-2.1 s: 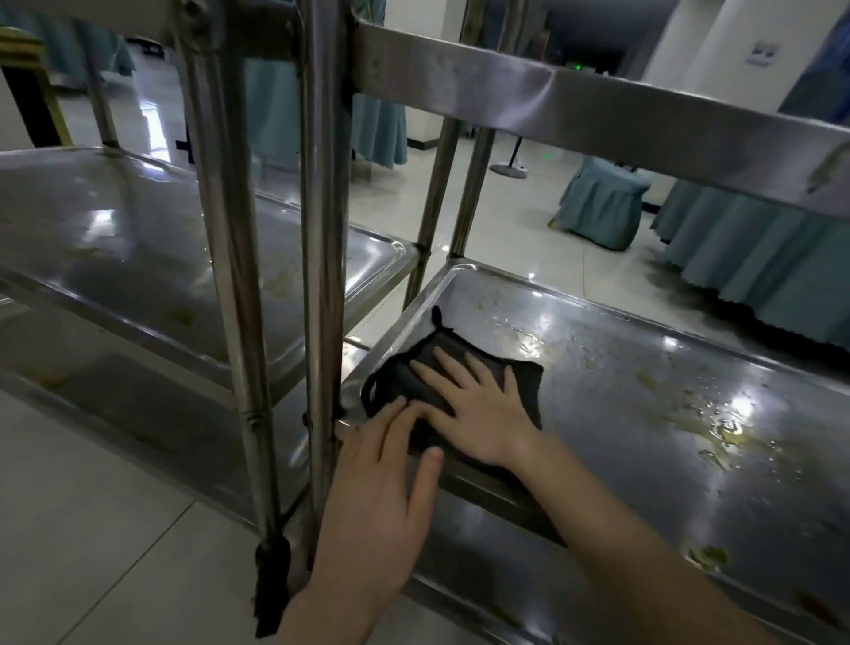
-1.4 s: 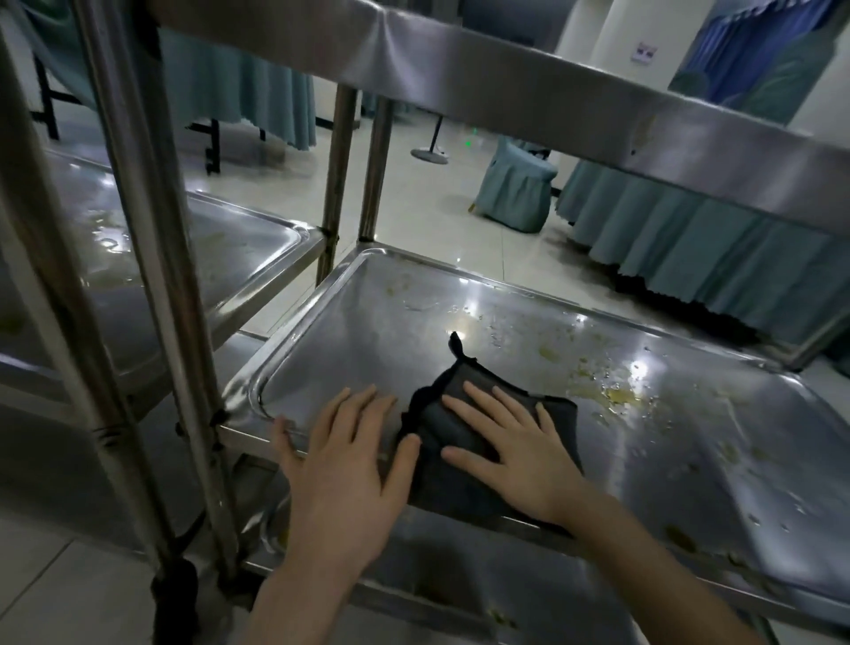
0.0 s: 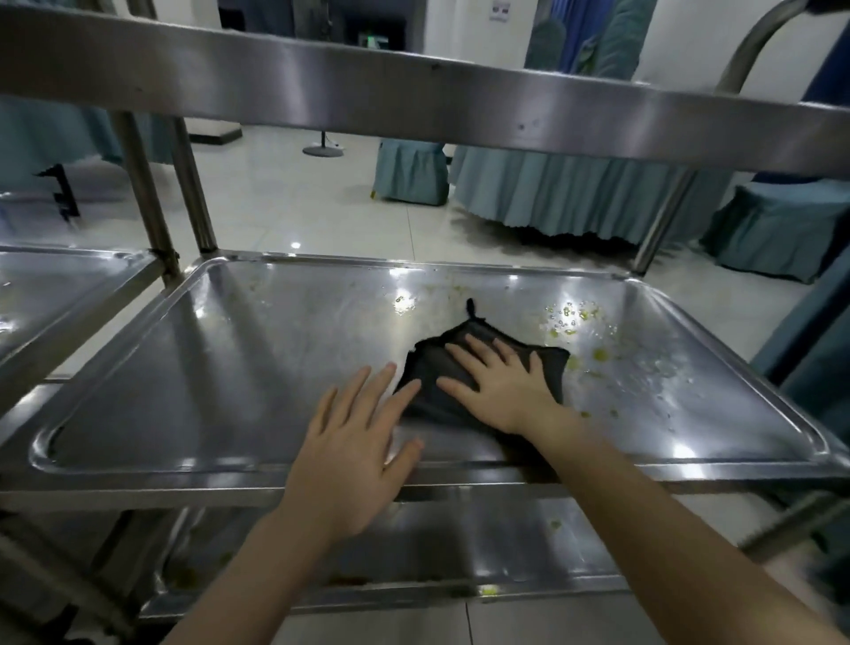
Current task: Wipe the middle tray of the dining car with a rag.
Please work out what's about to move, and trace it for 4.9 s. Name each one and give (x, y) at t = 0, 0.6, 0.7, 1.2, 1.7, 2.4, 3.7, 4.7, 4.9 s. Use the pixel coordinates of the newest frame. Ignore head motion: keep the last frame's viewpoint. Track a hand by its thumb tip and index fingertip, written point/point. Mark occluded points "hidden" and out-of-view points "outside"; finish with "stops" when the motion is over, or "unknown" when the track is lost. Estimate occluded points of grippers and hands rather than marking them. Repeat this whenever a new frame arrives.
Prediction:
dark gray rag: (481, 386) (530, 412) (561, 433) (615, 433) (632, 414) (719, 421) (759, 460) (467, 467) (469, 464)
left hand: (417, 440)/(412, 383) (444, 432)/(432, 398) (468, 423)/(462, 387) (522, 438)/(521, 391) (547, 436)/(549, 399) (556, 442)/(559, 405) (541, 429)/(538, 396) (340, 517)/(340, 474) (285, 494)/(289, 470)
right hand: (441, 379)/(448, 343) (496, 416)/(493, 369) (530, 445)/(518, 389) (585, 438)/(575, 386) (604, 418)/(594, 375) (683, 417)/(682, 380) (732, 460)/(719, 418) (436, 488)/(445, 450) (446, 492)/(451, 450)

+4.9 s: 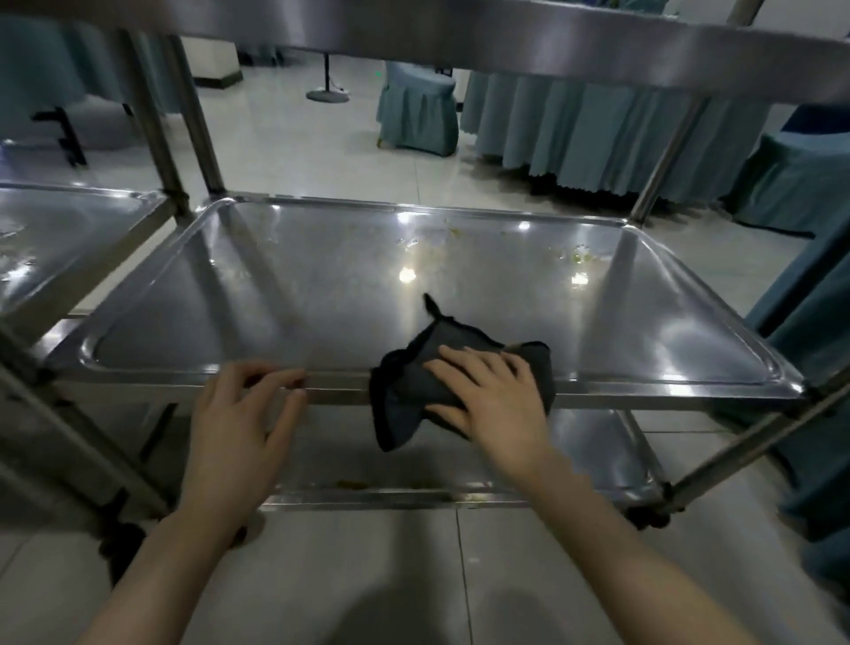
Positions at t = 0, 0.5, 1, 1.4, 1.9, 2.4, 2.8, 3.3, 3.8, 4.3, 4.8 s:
dark gray rag: (456, 379) (343, 376) (485, 379) (227, 366) (221, 364) (194, 372) (220, 356) (144, 315) (157, 301) (414, 296) (228, 319)
left hand: (295, 389)/(299, 376) (190, 413)/(184, 385) (174, 408)/(180, 382) (69, 402)/(70, 361) outside outside/(3, 349) (44, 350)/(60, 329) (98, 357)/(96, 339) (81, 368)/(99, 357) (163, 397)/(166, 380) (176, 381)/(175, 354)
right hand: (434, 400)/(440, 367) (314, 405)/(320, 365) (462, 416)/(463, 372) (191, 394)/(186, 345) (178, 395)/(175, 347) (148, 396)/(140, 346) (170, 350)/(173, 326) (78, 319)/(76, 306) (106, 298)/(103, 271) (381, 287)/(396, 263) (189, 316)/(210, 285)

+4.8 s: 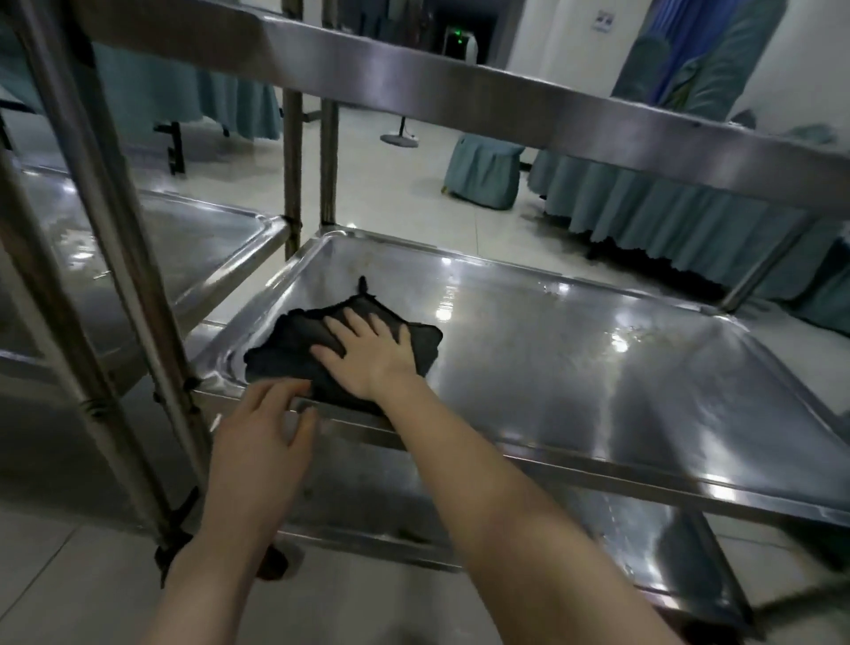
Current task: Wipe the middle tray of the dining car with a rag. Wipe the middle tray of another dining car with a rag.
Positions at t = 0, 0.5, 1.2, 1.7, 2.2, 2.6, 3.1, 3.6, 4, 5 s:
dark gray rag: (343, 352) (697, 421) (824, 459) (673, 485) outside hidden hidden outside outside (663, 34)
left hand: (310, 413)/(310, 385) (503, 470)/(510, 442) (526, 471)/(517, 444) (549, 494)/(508, 464) outside unknown
right hand: (314, 346)/(329, 317) (662, 398)/(681, 383) (781, 432)/(798, 419) (650, 486)/(639, 457) outside unknown

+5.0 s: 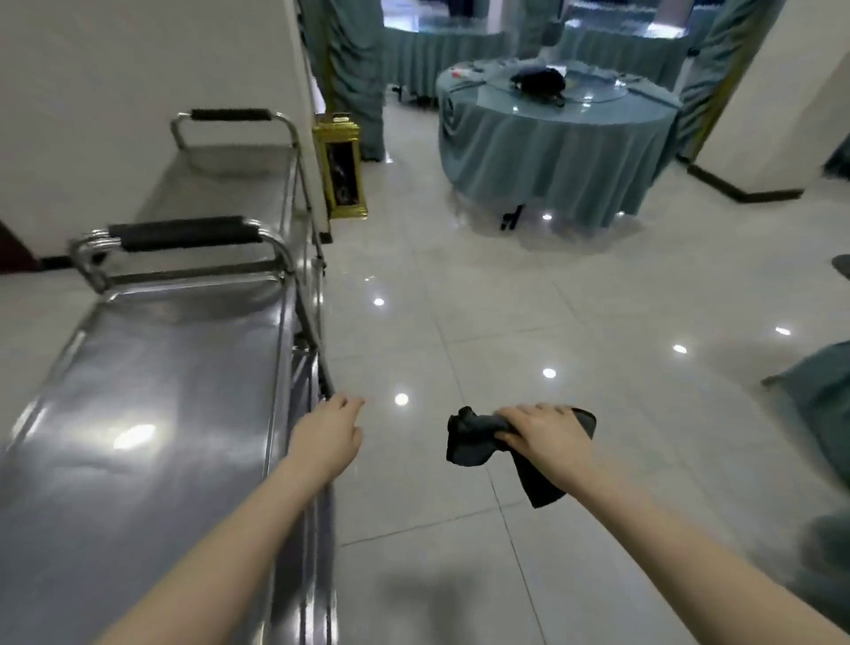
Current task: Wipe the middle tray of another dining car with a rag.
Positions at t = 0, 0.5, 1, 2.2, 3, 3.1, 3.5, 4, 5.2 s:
dark gray rag: (518, 444) (407, 365) (349, 377) (310, 489) (256, 507) (260, 513) (288, 544) (291, 582) outside
left hand: (357, 423)/(362, 397) (292, 445)/(280, 432) (309, 475)/(281, 475) (322, 578)/(304, 582) (334, 623)/(303, 629) (337, 632)/(305, 641) (324, 634)/outside (327, 640)/outside outside
right hand: (496, 429)/(496, 420) (386, 366)/(381, 362) (336, 385)/(326, 389) (320, 500)/(300, 510) (253, 526)/(228, 525) (256, 535)/(229, 534) (287, 565)/(255, 574) (298, 597)/(272, 622) outside

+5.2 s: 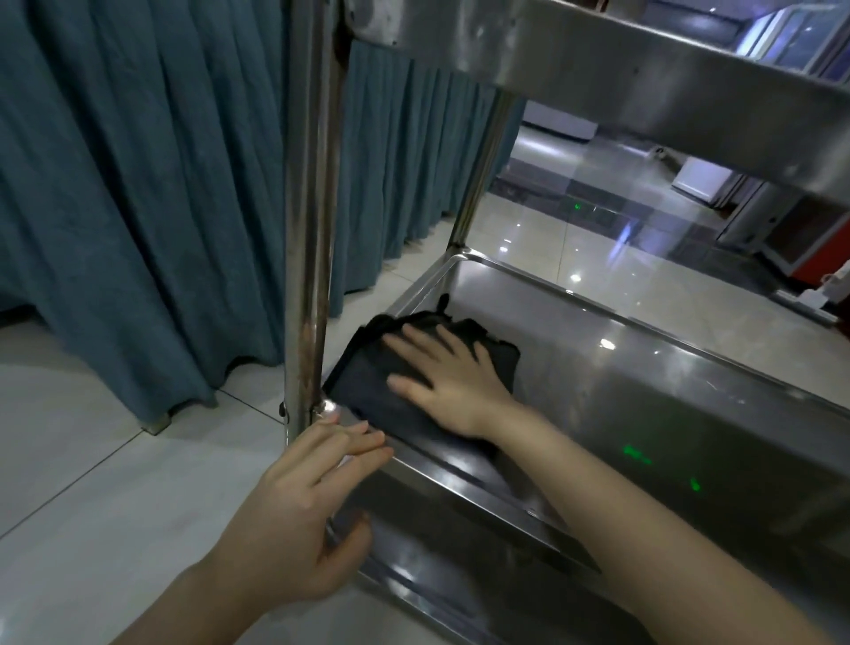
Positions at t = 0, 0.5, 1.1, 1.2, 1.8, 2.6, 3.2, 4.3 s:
dark gray rag: (418, 375) (398, 359) (468, 469) (545, 503) (550, 504) (580, 481) (615, 446) outside
left hand: (360, 514)/(390, 454) (367, 510)/(391, 454) (378, 454)/(390, 419) (399, 442)/(414, 409) (414, 448)/(422, 408) (511, 410)/(517, 363) (509, 428)/(511, 414) (770, 571)/(702, 503)
right hand: (392, 372)/(390, 328) (356, 363)/(351, 319) (428, 505)/(411, 429) (514, 554)/(494, 475) (515, 554)/(500, 475) (548, 472)/(538, 418) (586, 425)/(593, 391) (826, 563)/(809, 507)

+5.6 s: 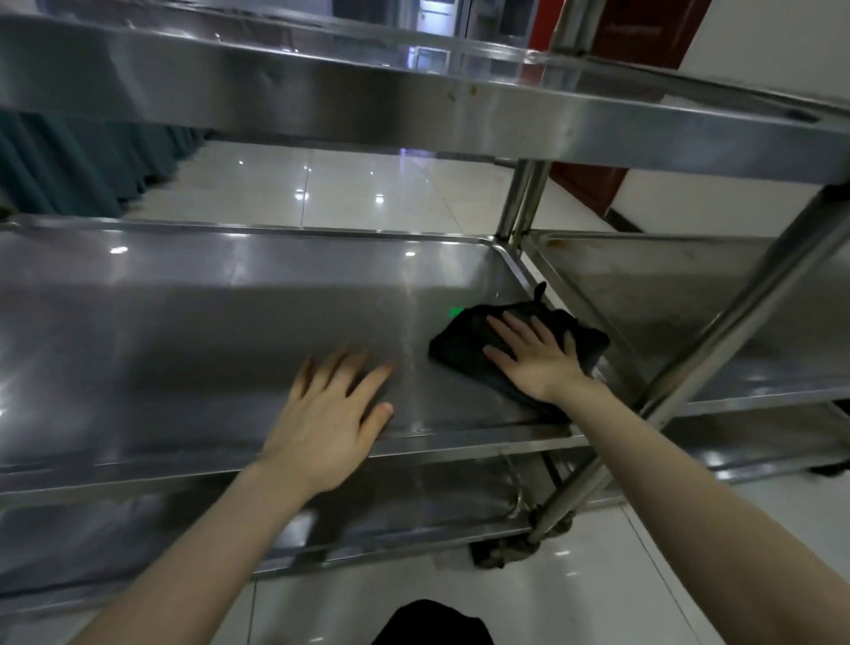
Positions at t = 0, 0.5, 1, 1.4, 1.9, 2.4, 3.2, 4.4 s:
dark gray rag: (519, 352) (542, 396) (498, 327) (517, 318) (500, 380) (533, 345) (550, 427) (306, 436)
left hand: (385, 404)/(386, 367) (382, 405)/(382, 362) (384, 404)/(387, 375) (387, 405)/(389, 374) (385, 409)/(384, 368) (383, 406)/(381, 364) (381, 407)/(385, 372) (98, 451)/(143, 401)
right hand: (488, 345)/(491, 316) (513, 397)/(513, 358) (470, 326)/(473, 300) (486, 311)/(497, 286) (470, 378)/(470, 336) (509, 336)/(523, 311) (541, 451)/(534, 401) (286, 475)/(284, 418)

